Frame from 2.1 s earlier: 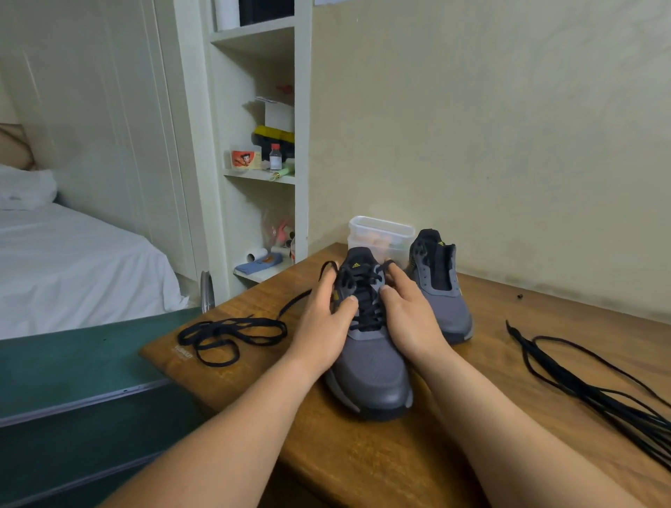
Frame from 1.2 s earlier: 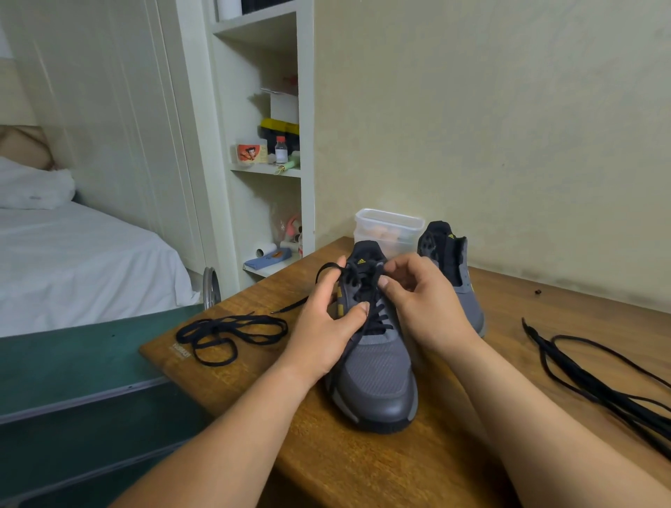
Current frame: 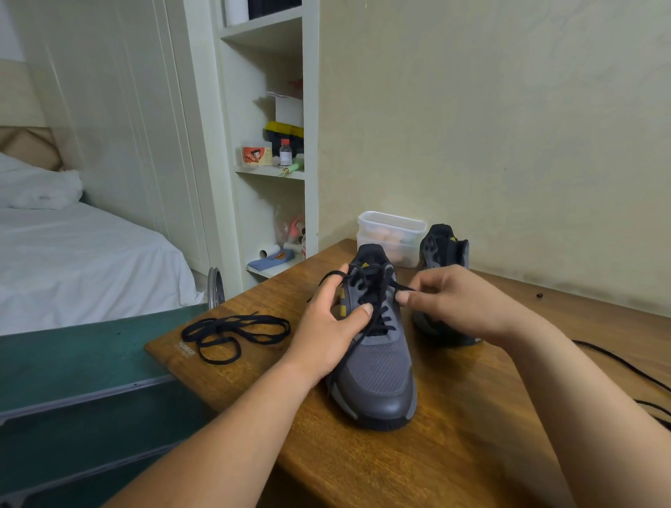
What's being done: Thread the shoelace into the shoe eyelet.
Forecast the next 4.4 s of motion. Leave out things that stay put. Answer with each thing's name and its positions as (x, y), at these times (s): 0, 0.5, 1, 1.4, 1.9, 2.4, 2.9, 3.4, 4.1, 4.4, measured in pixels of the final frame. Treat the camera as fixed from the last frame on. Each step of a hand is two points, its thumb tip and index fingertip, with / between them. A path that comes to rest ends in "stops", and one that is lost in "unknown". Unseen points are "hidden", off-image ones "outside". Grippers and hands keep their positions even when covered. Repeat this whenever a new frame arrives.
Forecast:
black shoelace: (377, 294) (383, 280) (401, 287) (382, 296) (388, 282) (371, 298) (367, 301) (368, 298) (358, 290) (345, 287)
left hand: (367, 307)/(353, 266) (368, 306)/(353, 264) (368, 306)/(348, 262) (368, 304)/(348, 261) (372, 304)/(349, 261) (362, 292)/(356, 259) (349, 268)/(354, 280) (357, 262)/(351, 278) (305, 256)/(306, 271) (280, 257)/(283, 270)
right hand: (399, 293)/(419, 313) (427, 264)/(424, 277) (438, 272)/(456, 288) (401, 290)/(420, 306) (452, 250)/(448, 257) (377, 298)/(395, 308) stops

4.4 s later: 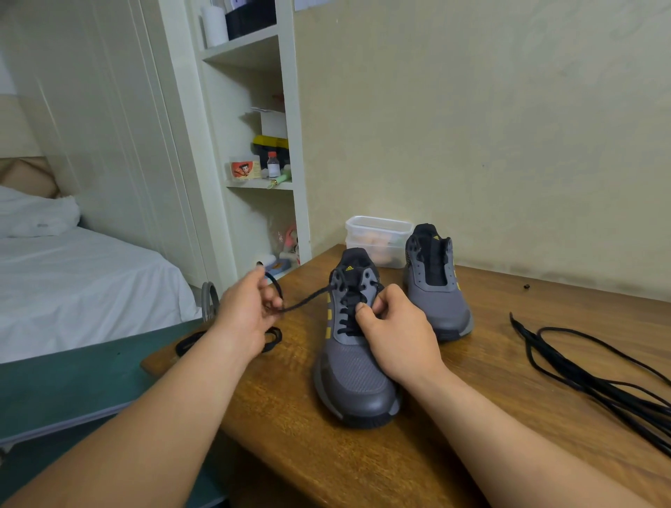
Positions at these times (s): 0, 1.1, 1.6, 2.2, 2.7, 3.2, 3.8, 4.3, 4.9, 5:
black shoelace: (330, 291) (355, 312) (355, 313) (353, 299) (352, 304) (352, 302) (346, 297) (345, 287) (348, 304) (348, 304)
left hand: (266, 267)/(269, 279) (353, 311)/(326, 289) (353, 312)/(326, 290) (355, 307)/(321, 271) (337, 280)/(328, 308) (341, 274)/(326, 276) (326, 237)/(332, 250) (323, 234)/(331, 244) (352, 322)/(334, 318) (363, 327)/(340, 314)
right hand: (363, 301)/(377, 311) (354, 279)/(351, 276) (348, 294)/(358, 296) (366, 302)/(379, 311) (364, 303)/(375, 314) (364, 304)/(374, 315) (363, 304)/(374, 315) (357, 304)/(380, 313) (360, 295)/(363, 270) (359, 290)/(356, 268)

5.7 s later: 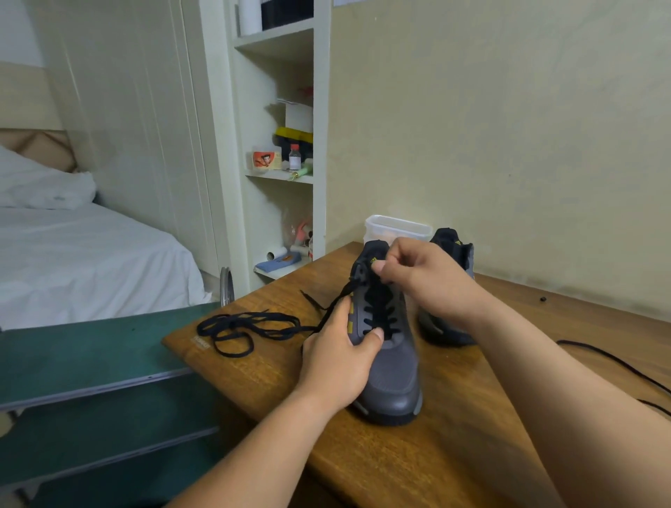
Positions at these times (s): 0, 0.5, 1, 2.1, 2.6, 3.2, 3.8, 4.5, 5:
black shoelace: (375, 302) (379, 295) (388, 292) (381, 313) (398, 311) (380, 311) (380, 309) (374, 324) (384, 334)
left hand: (382, 326)/(369, 292) (381, 324)/(359, 290) (381, 325)/(370, 294) (382, 329)/(358, 298) (392, 288)/(394, 281) (387, 278)/(378, 279) (378, 265)/(382, 292) (391, 329)/(384, 326) (392, 331)/(399, 323)
right hand: (374, 264)/(394, 276) (398, 246)/(404, 263) (424, 245)/(424, 267) (420, 269)/(397, 267) (414, 273)/(400, 270) (416, 281)/(399, 266) (415, 284)/(397, 266) (380, 310)/(394, 321) (378, 286)/(405, 308)

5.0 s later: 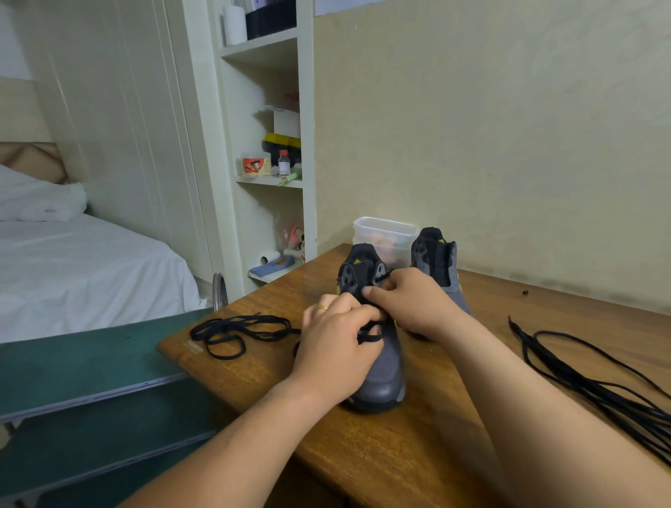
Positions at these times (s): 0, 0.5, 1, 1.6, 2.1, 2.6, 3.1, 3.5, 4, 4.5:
gray sneaker: (377, 333) (373, 333) (373, 339) (372, 328) stops
black shoelace: (370, 331) (381, 331) (346, 313) (370, 322) (370, 323) (368, 317) (361, 316) (365, 318) (364, 318) (366, 302)
left hand: (377, 328)/(383, 319) (367, 340)/(357, 305) (372, 331)/(362, 310) (342, 304)/(336, 285) (342, 283)/(343, 293) (347, 292)/(367, 266) (351, 293)/(353, 278) (349, 293)/(351, 275) (355, 274)/(355, 276) (369, 194)/(368, 204)
right hand: (363, 286)/(389, 305) (386, 316)/(404, 316) (345, 319)/(362, 326) (402, 275)/(398, 273) (367, 285)/(357, 272) (355, 283)/(360, 288) (350, 286)/(360, 290) (357, 262)/(370, 273) (366, 252)/(359, 267) (355, 267)/(353, 266)

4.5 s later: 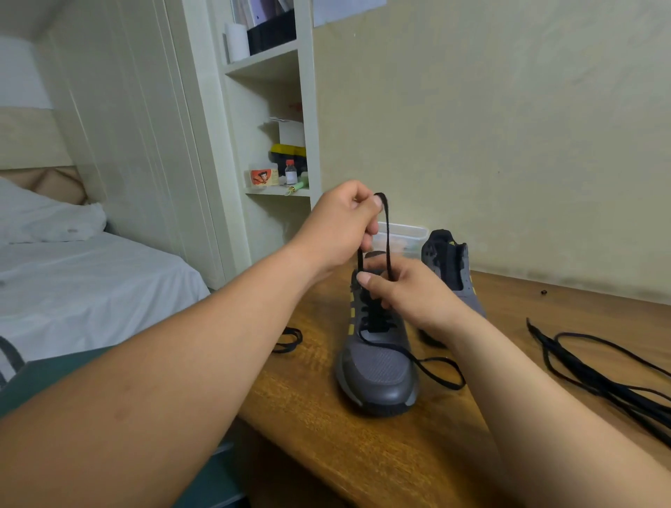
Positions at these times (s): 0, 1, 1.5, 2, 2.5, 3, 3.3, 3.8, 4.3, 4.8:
black shoelace: (374, 311) (380, 294) (377, 285) (354, 294) (360, 316) (359, 326) (357, 321) (374, 338) (376, 332) (376, 332)
left hand: (373, 202)/(373, 212) (362, 217)/(367, 218) (344, 212)/(349, 210) (332, 281)/(339, 266) (339, 282)/(349, 276) (343, 308)/(351, 303) (324, 311)/(319, 285) (374, 301)/(375, 313) (368, 309)/(348, 273) (365, 303)/(359, 290)
right hand: (363, 275)/(361, 274) (361, 321)/(378, 303) (368, 321)/(387, 304) (355, 291)/(354, 281) (356, 270)/(345, 256) (381, 305)/(393, 314) (390, 304)/(405, 338) (388, 329)/(404, 358) (379, 300)/(383, 284) (404, 280)/(395, 285)

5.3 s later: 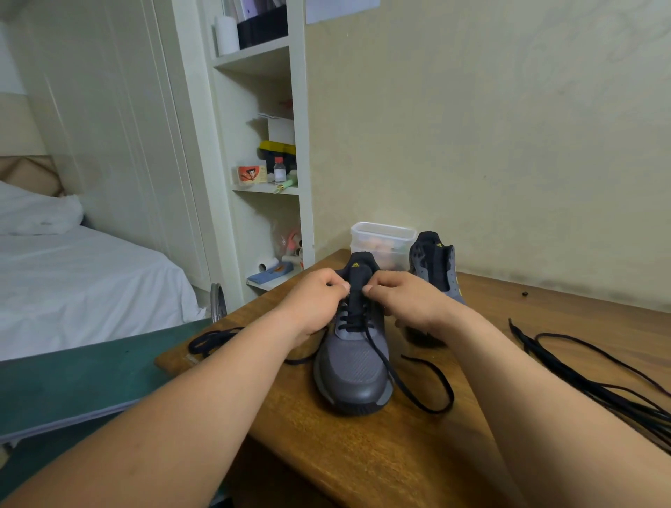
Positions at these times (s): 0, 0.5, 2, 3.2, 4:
black shoelace: (364, 327) (372, 335) (388, 320) (355, 315) (350, 317)
left hand: (346, 283)/(349, 292) (359, 301)/(355, 284) (356, 307)/(348, 272) (344, 282)/(341, 289) (315, 300)/(307, 326)
right hand: (367, 286)/(366, 300) (372, 295)/(370, 300) (408, 301)/(422, 312) (376, 303)/(365, 291) (372, 303)/(365, 288)

